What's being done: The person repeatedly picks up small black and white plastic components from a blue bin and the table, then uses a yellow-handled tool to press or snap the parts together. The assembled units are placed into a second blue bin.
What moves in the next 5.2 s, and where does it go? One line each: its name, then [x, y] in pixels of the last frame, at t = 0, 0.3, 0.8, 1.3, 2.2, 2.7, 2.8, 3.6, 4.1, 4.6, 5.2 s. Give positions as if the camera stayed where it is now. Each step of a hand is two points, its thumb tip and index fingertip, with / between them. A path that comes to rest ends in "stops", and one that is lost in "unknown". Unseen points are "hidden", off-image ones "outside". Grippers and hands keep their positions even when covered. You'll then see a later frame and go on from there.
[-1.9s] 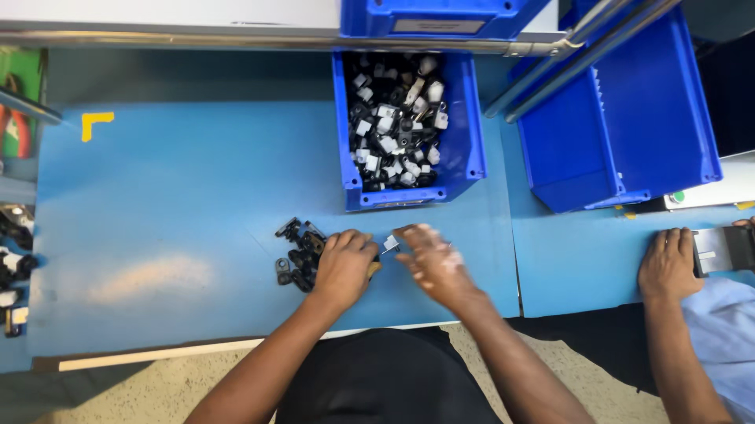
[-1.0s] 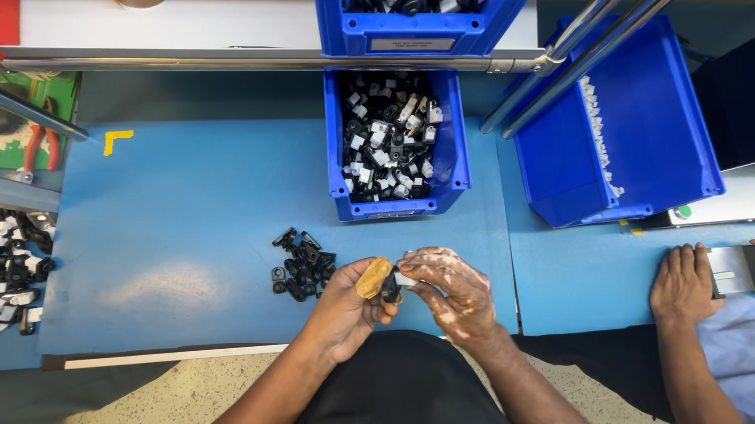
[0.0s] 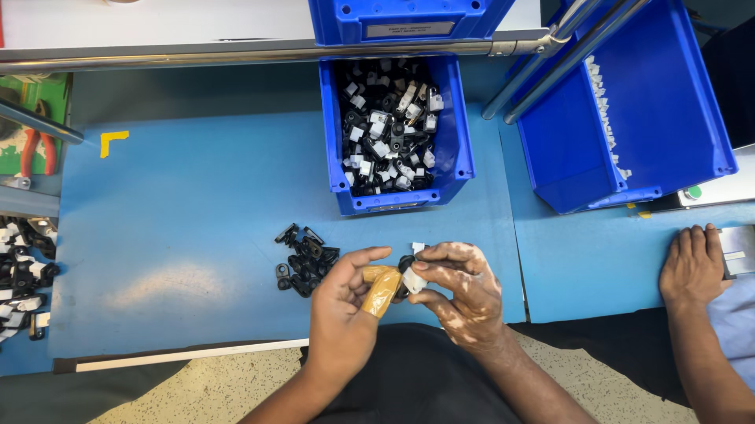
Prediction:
white plastic clip: [414, 280] [420, 278] [446, 287] [403, 307] hidden hidden hidden hidden hidden hidden hidden
black plastic bracket: [405, 269] [404, 286] [401, 286] [397, 286] hidden hidden hidden hidden hidden hidden hidden
white plastic clip: [419, 247] [419, 247] [419, 247] [419, 247] [419, 247] [408, 250] [398, 257] [393, 281] [406, 268] [421, 273] [426, 266]
black plastic bracket: hidden hidden hidden hidden hidden [378, 263] [386, 267] [383, 291] [392, 264] [409, 268] [401, 264]
left hand: [389, 290]/[388, 254] [387, 291]/[389, 261] [404, 280]/[385, 258] [387, 268]/[381, 253] [363, 288]/[363, 271] [366, 277]/[377, 246] [371, 273]/[381, 248] [381, 276]/[389, 283] [386, 284]/[384, 248] [391, 291]/[386, 266] [386, 276]/[374, 257]
right hand: [409, 295]/[419, 268] [412, 291]/[426, 266] [409, 291]/[426, 282] [387, 320]/[410, 288] [412, 247]/[423, 213] [419, 250]/[411, 243] [407, 269]/[402, 254] [407, 283]/[400, 278] [401, 286]/[407, 256] [408, 287]/[426, 258] [408, 276]/[416, 255]

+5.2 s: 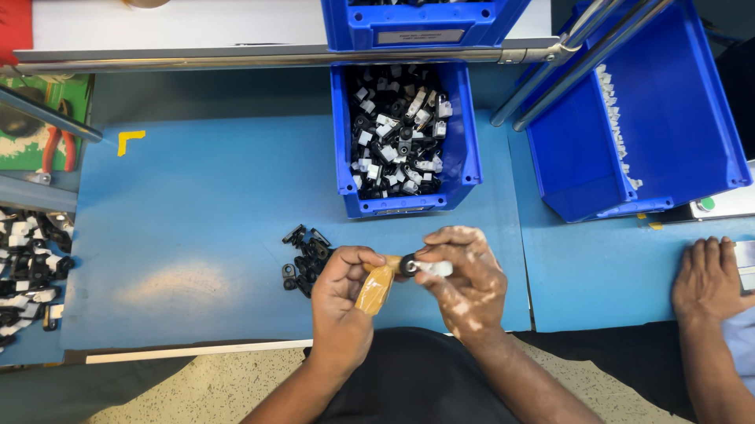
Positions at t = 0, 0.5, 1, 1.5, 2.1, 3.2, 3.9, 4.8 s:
white plastic clip: [435, 269] [420, 307] [425, 299] hidden hidden hidden hidden hidden
black plastic bracket: [409, 265] [427, 280] [423, 281] hidden hidden hidden hidden hidden
white plastic clip: [431, 277] [431, 277] [431, 277] [431, 277] [407, 344] [407, 280] [422, 285] [412, 311]
black plastic bracket: hidden hidden hidden hidden [377, 260] [405, 296] [419, 278] [419, 278]
left hand: [394, 277]/[383, 257] [409, 294]/[402, 267] [402, 295]/[402, 264] [368, 301]/[366, 285] [374, 284]/[376, 261] [395, 299]/[389, 272] [395, 295]/[388, 273] [404, 283]/[401, 260]
right hand: [415, 277]/[424, 257] [391, 333]/[428, 295] [397, 331]/[429, 272] [431, 256]/[438, 231] [413, 352]/[392, 330] [407, 290]/[407, 267] [408, 303]/[417, 272] [396, 319]/[423, 296]

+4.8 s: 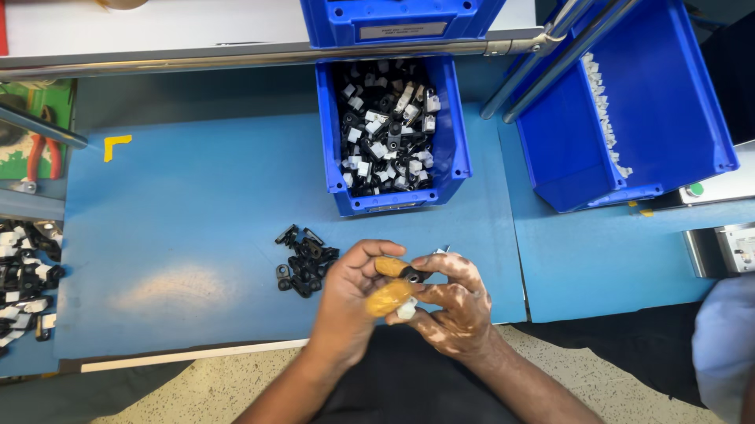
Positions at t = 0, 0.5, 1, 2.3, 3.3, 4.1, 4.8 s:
white plastic clip: [406, 309] [415, 296] hidden hidden hidden hidden hidden
white plastic clip: [441, 251] [445, 255] [447, 258] [416, 276] [452, 290] [412, 310] [409, 314]
black plastic bracket: hidden hidden hidden [405, 276] [427, 288] [412, 278] [416, 290]
left hand: [397, 281]/[394, 259] [390, 276]/[394, 255] [357, 296]/[357, 280] [403, 286]/[405, 270] [406, 297]/[402, 270] [410, 294]/[395, 267] [405, 272]/[401, 254]
right hand: [390, 318]/[416, 293] [391, 305]/[430, 278] [454, 265]/[451, 251] [417, 283]/[415, 267] [435, 295]/[448, 280] [402, 322]/[418, 294] [398, 324]/[422, 297]

